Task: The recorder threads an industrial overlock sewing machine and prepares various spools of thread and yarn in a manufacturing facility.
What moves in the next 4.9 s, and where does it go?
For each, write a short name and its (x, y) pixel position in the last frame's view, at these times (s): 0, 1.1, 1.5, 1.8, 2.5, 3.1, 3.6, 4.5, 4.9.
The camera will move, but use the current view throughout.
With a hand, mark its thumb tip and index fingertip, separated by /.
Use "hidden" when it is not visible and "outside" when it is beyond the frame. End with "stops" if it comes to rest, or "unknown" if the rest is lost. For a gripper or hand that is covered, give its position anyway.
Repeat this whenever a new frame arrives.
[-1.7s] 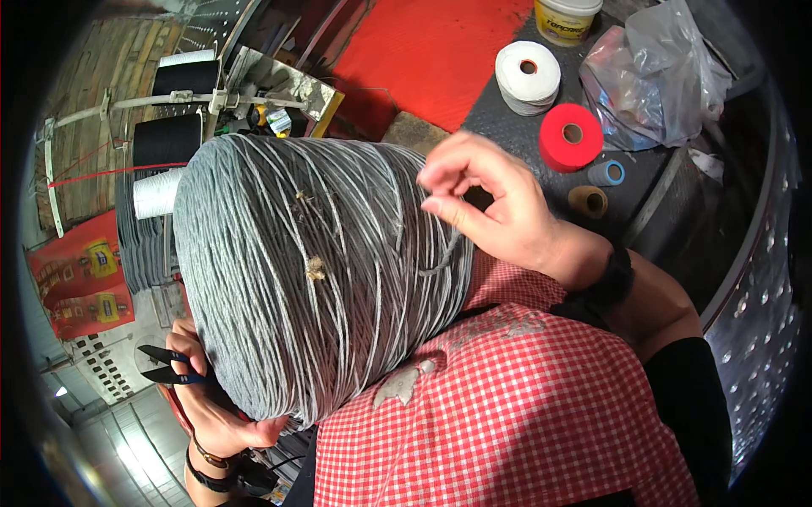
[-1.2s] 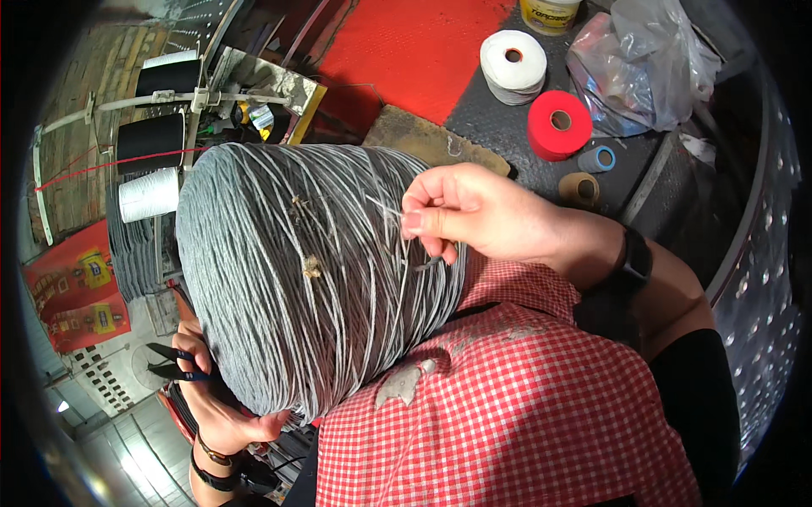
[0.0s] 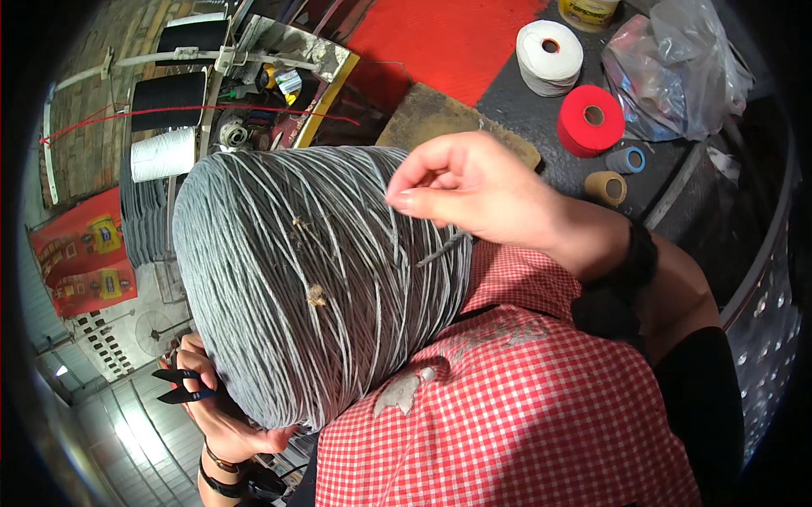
large grey yarn cone: (313, 276) (316, 283) (314, 280) (311, 276) (308, 286) (307, 287) (313, 284) (304, 268) (298, 265)
black and blue thread snips: (189, 387) (195, 405) (198, 403) (195, 394) (198, 400) (201, 404) (204, 400) (216, 415) (227, 423)
left hand: (291, 429)/(209, 371) (308, 450)/(216, 380) (297, 430)/(220, 387) (292, 425)/(216, 379) (288, 428)/(218, 385) (292, 430)/(220, 388) (297, 426)/(224, 385) (312, 436)/(230, 388) (311, 433)/(233, 385)
right hand: (396, 202)/(393, 204) (379, 206)/(390, 212) (370, 162)/(377, 181) (425, 266)/(432, 248) (428, 262)/(442, 250) (392, 276)/(399, 261) (392, 229)/(395, 226) (389, 141)/(394, 138) (278, 164)/(298, 160)

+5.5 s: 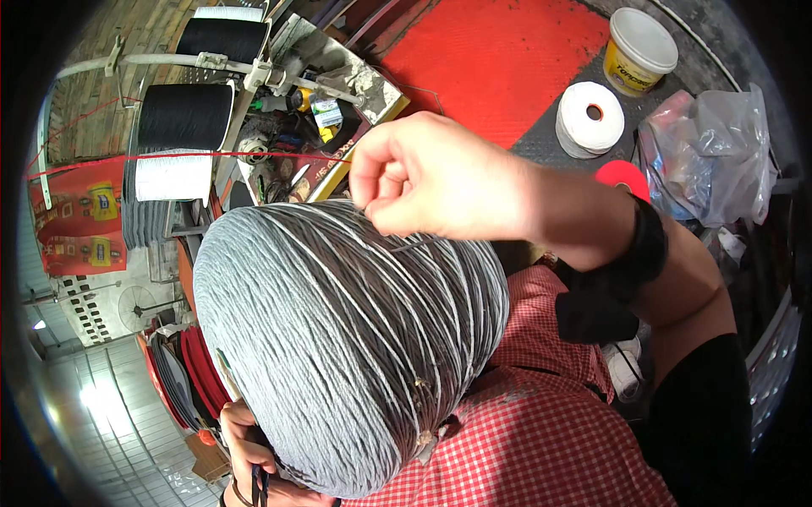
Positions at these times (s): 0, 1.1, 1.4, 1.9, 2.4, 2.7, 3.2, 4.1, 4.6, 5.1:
large grey yarn cone: (343, 340) (424, 232) (450, 201) (462, 213) (463, 216) (466, 209) (458, 218) stops
black and blue thread snips: (259, 484) (359, 277) (440, 214) (450, 266) (453, 279) (502, 244) (387, 340) (264, 340) (256, 240) (317, 336)
left hand: (338, 501)/(260, 454) (394, 338)/(356, 276) (460, 252)/(434, 215) (473, 285)/(450, 253) (482, 298)/(456, 268) (506, 268)/(486, 236) (404, 333)/(379, 327) (265, 339)/(286, 348) (255, 359)/(257, 290) (213, 359)/(208, 299)
right hand: (379, 210)/(371, 208) (560, 108)/(550, 120) (543, 161)/(531, 165) (533, 193)/(526, 189) (529, 183)/(528, 183) (536, 155)/(537, 151) (368, 219)/(373, 218) (235, 286)/(233, 264) (234, 225)/(235, 217) (284, 327)/(298, 341)

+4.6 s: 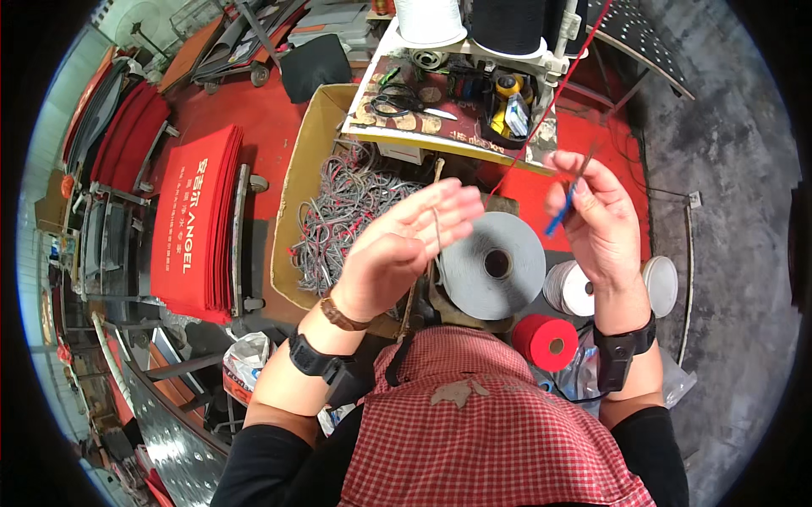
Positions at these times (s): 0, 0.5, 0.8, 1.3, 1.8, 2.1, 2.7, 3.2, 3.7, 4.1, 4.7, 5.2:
black and blue thread snips: (570, 196) (503, 283) (507, 298) (532, 251) outside (522, 179) (616, 240) (596, 222) (585, 194) outside outside hidden
large black thread cone: (510, 23) (510, 23) (510, 23) (510, 23) (510, 23) (510, 23) (510, 23) (510, 23) (510, 23) (506, 5) outside (675, 29)
red yarn strand: (558, 91) (558, 91) (558, 91) (558, 91) (558, 91) (558, 91) (558, 91) (584, 121) (616, 73) (566, 32) (604, 7) outside
left hand: (422, 239)/(456, 183) (437, 204)/(457, 142) (437, 208)/(456, 174) (317, 240)/(325, 209) (571, 346)/(571, 343) (475, 326)/(522, 335) (526, 233)/(532, 203) (519, 245)/(531, 205) (535, 217)/(536, 216) (449, 230)/(449, 228) (436, 101)/(440, 103) (514, 22)/(523, 29)
right hand: (586, 180)/(563, 158) (488, 250)/(449, 260) (463, 281)/(441, 299) (512, 276)/(524, 282) (312, 27)/(346, 68) (492, 181)/(484, 189) (600, 234)/(590, 232) (573, 224)/(568, 237) (557, 188)/(565, 204) outside (645, 3)/outside unknown

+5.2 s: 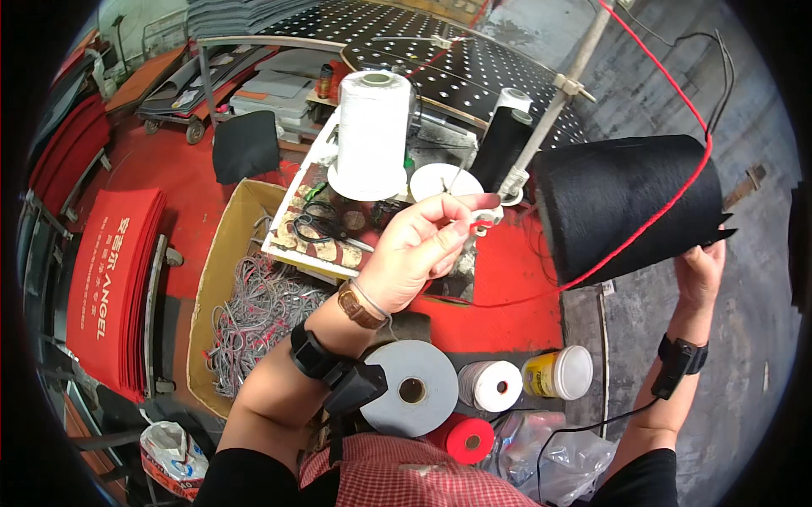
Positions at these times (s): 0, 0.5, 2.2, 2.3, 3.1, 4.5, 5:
black and blue thread snips: (718, 231) (673, 252) (643, 204) (641, 193) (594, 298) (574, 483) (520, 473)
large black thread cone: (628, 209) (589, 253) (551, 150) (546, 143) (458, 154) stops
red yarn strand: (615, 251) (637, 282) (610, 239) (613, 241) (597, 411) (577, 427) (573, 413)
left hand: (463, 221)/(470, 229) (461, 236)/(466, 243) (413, 325)/(414, 329) (417, 334)/(417, 337) (409, 434)/(407, 431) (489, 457)/(509, 452) (450, 457)/(441, 461)
right hand: (688, 246)/(695, 188) (653, 269)/(647, 224) (617, 185)/(623, 161) (611, 173)/(620, 150) (554, 283)/(549, 282) (516, 488)/(531, 484) (505, 439)/(502, 426)

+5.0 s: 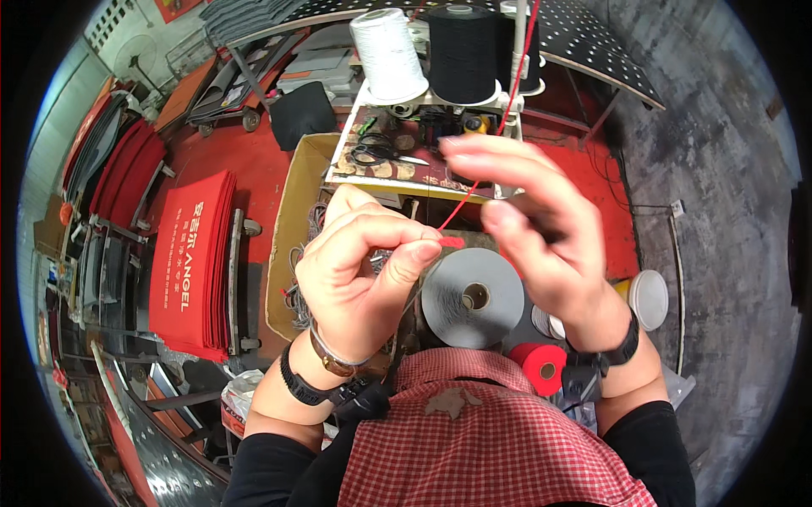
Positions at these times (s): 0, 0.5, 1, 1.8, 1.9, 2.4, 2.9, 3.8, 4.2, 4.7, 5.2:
black and blue thread snips: (531, 297) (474, 281) (489, 197) (458, 236) (465, 226) (471, 207) (437, 260) (423, 180) (435, 143) (414, 206) (458, 212)
red yarn strand: (500, 129) (484, 128) (521, 107) (507, 100) (504, 96) (481, 98) (467, 103) (460, 116) (386, 186) (470, 127) (463, 140)
left hand: (436, 246)/(422, 243) (426, 252)/(418, 250) (415, 226)/(402, 218) (397, 192)/(404, 189) (398, 194)/(402, 189) (393, 230)/(391, 223) (361, 238)/(357, 231) (292, 264)/(295, 281) (322, 232)/(328, 225) (353, 218)/(354, 215) (352, 212)/(355, 218)
right hand: (482, 215)/(461, 181) (454, 259)/(434, 245) (439, 203)/(436, 195) (420, 218)/(422, 197) (419, 209)/(422, 197) (414, 221)/(411, 204) (377, 244)/(371, 222) (403, 187)/(412, 170) (398, 160)/(403, 140) (371, 239)/(372, 232) (434, 230)/(436, 238)

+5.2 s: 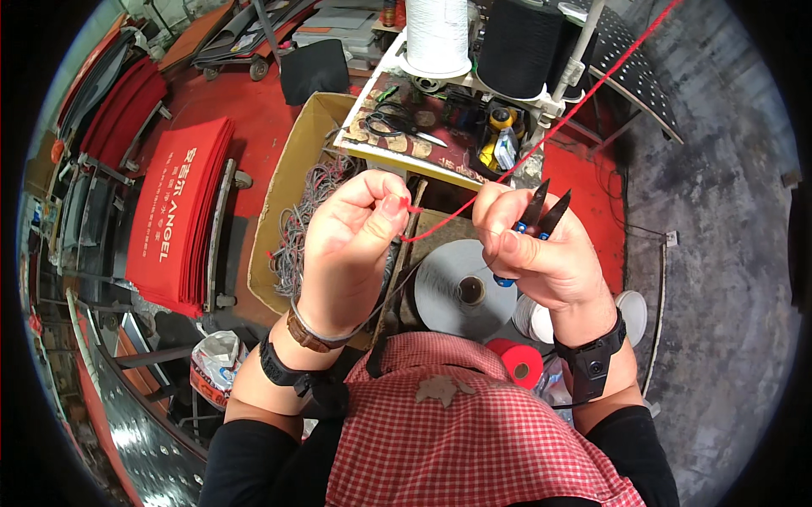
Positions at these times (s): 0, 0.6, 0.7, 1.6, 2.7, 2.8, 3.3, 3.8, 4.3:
black and blue thread snips: (532, 228) (570, 258) (581, 245) hidden (579, 248) (577, 250) (560, 273) (562, 267) (537, 275)
red yarn strand: (539, 144) (530, 150) (528, 151) (530, 165) (509, 263) (508, 265) (530, 195) stops
left hand: (401, 198)/(399, 204) (402, 198)/(409, 203) (430, 227)/(424, 193) (497, 460)/(511, 443) (442, 288)/(426, 294) (452, 287)/(437, 293) (463, 260)/(454, 269) (471, 293)/(477, 279) (400, 296)/(402, 296)
right hand: (503, 243)/(498, 250) (554, 276)/(538, 275) (551, 261)/(543, 257) (417, 352)/(395, 350) (553, 292)/(546, 288) (551, 292)/(544, 288) (527, 322)/(519, 311) (520, 299)/(514, 293) (519, 283)/(518, 283)

